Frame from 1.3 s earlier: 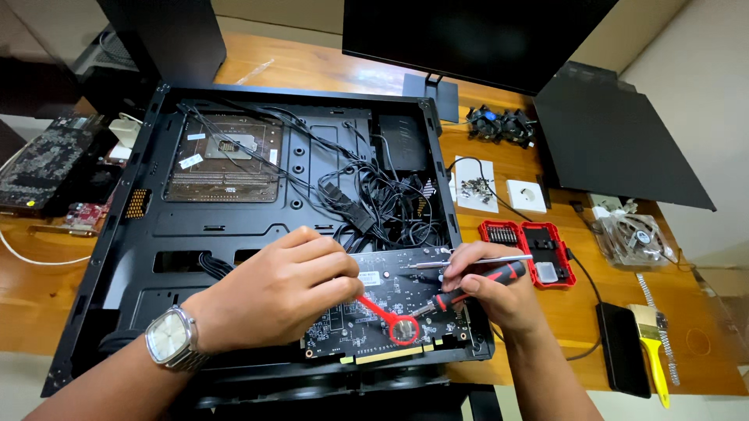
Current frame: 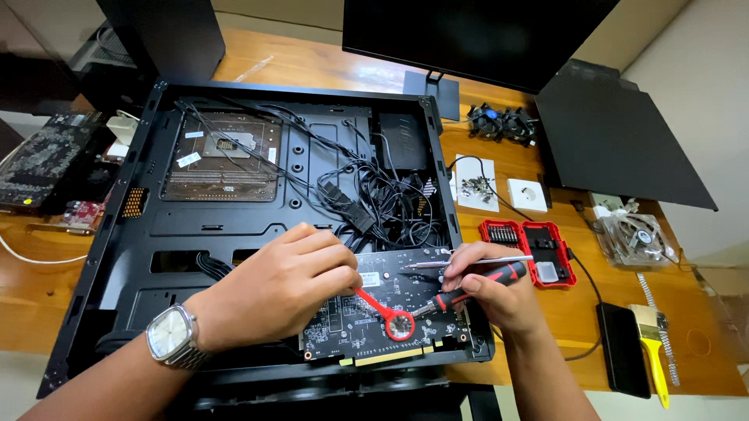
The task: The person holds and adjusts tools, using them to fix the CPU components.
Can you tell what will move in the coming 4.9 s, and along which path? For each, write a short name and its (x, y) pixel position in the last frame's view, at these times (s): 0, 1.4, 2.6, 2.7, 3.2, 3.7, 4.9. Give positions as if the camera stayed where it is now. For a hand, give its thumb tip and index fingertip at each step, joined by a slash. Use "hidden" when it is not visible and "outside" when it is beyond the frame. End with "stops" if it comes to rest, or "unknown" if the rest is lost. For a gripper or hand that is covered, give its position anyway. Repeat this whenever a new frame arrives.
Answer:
small red magnifying glass: (386, 313) (385, 289) (392, 292) (391, 292) (389, 288) (381, 280) (385, 305)
red and black screwdriver: (474, 288) (504, 316) (505, 322) (507, 321) (514, 344) (489, 370) (485, 365)
thin metal probe tool: (470, 262) (522, 296) (517, 312) (516, 311) (524, 329) (499, 347) (489, 331)
left hand: (337, 271)/(346, 287) (341, 264)/(343, 266) (349, 267)/(353, 269) (347, 265)/(352, 270) (351, 269)/(348, 268) (329, 251)/(344, 257) (344, 278)/(350, 279)
right hand: (460, 281)/(448, 275) (509, 318)/(501, 296) (504, 332)/(500, 310) (504, 331)/(500, 309) (510, 349)/(511, 329) (474, 374)/(478, 352) (468, 365)/(472, 348)

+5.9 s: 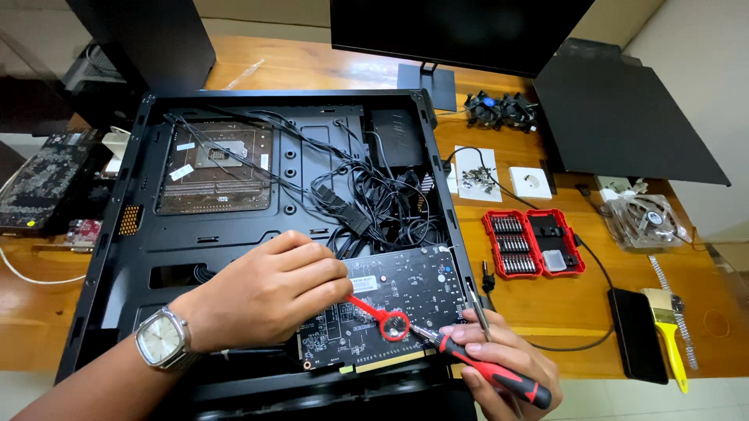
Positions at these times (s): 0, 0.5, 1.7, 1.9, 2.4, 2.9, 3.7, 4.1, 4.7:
small red magnifying glass: (378, 315) (378, 313) (378, 317) (379, 320) (384, 324) stops
thin metal probe tool: (489, 336) (499, 343) (504, 345) stops
left hand: (337, 289)/(343, 290) (338, 289)/(344, 289) (339, 292)/(343, 293) (340, 293)/(344, 295) (343, 298)/(347, 298) (343, 299)/(349, 298) (344, 301)/(350, 300) stops
right hand: (465, 366)/(470, 347) (473, 361)/(478, 345) (480, 362)/(482, 349) (481, 362)/(485, 348) (478, 360)/(481, 344) (474, 357)/(477, 342) (475, 360)/(478, 342) (477, 360)/(479, 344) (482, 362)/(483, 344)

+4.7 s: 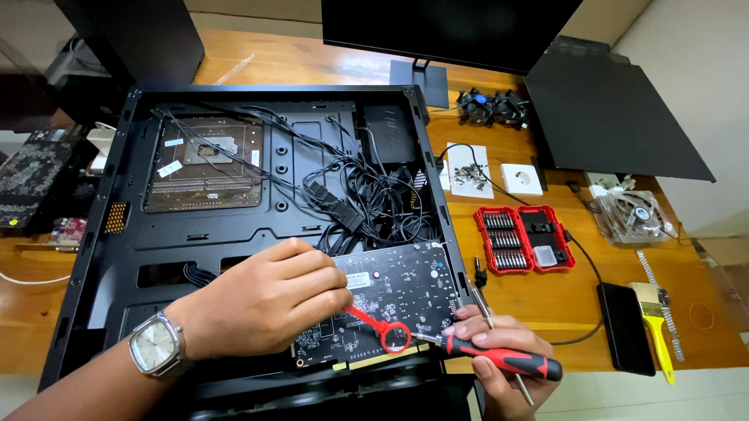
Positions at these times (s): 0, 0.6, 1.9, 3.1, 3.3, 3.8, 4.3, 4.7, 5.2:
small red magnifying glass: (379, 326) (378, 325) (376, 275) (401, 298) (387, 297) (401, 329) (396, 321) stops
left hand: (340, 302)/(342, 301) (338, 301)/(341, 300) (325, 272)/(323, 265) (385, 243)/(380, 188) (373, 260)/(377, 246) (382, 293)/(378, 282) (381, 280)/(375, 276) (381, 279)/(376, 272) (381, 274)/(374, 272)
right hand: (476, 357)/(477, 340) (475, 357)/(476, 340) (488, 353)/(487, 334) (489, 350)/(489, 333) (491, 349)/(492, 329) (483, 350)/(487, 333) (479, 344)/(485, 328) stops

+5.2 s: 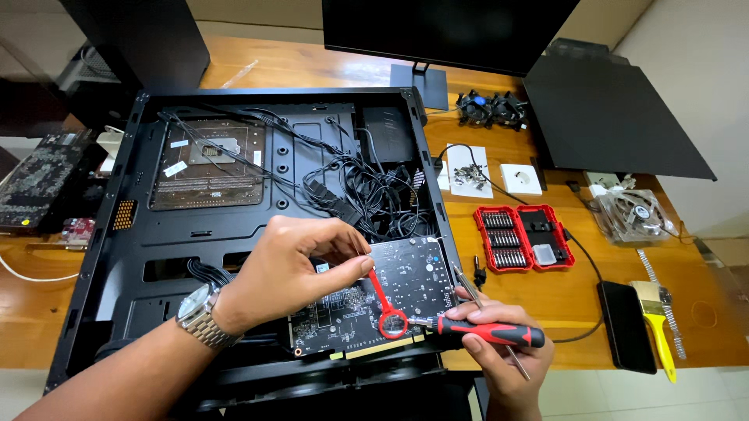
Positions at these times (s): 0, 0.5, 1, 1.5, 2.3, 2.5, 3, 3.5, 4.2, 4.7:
red and black screwdriver: (480, 330) (480, 329) (478, 328) (489, 315) (486, 311) (485, 311) stops
thin metal probe tool: (490, 322) (492, 322) (490, 322) (506, 314) (500, 308) (499, 308) (495, 309) stops
left hand: (372, 264)/(365, 262) (373, 264)/(364, 263) (372, 261)/(365, 260) (366, 250)/(362, 249) (370, 259)/(361, 254) stops
right hand: (466, 333)/(471, 318) (468, 332)/(474, 317) (464, 332)/(471, 316) (483, 320)/(489, 304) (481, 317)/(482, 301) (480, 316)/(480, 300) stops

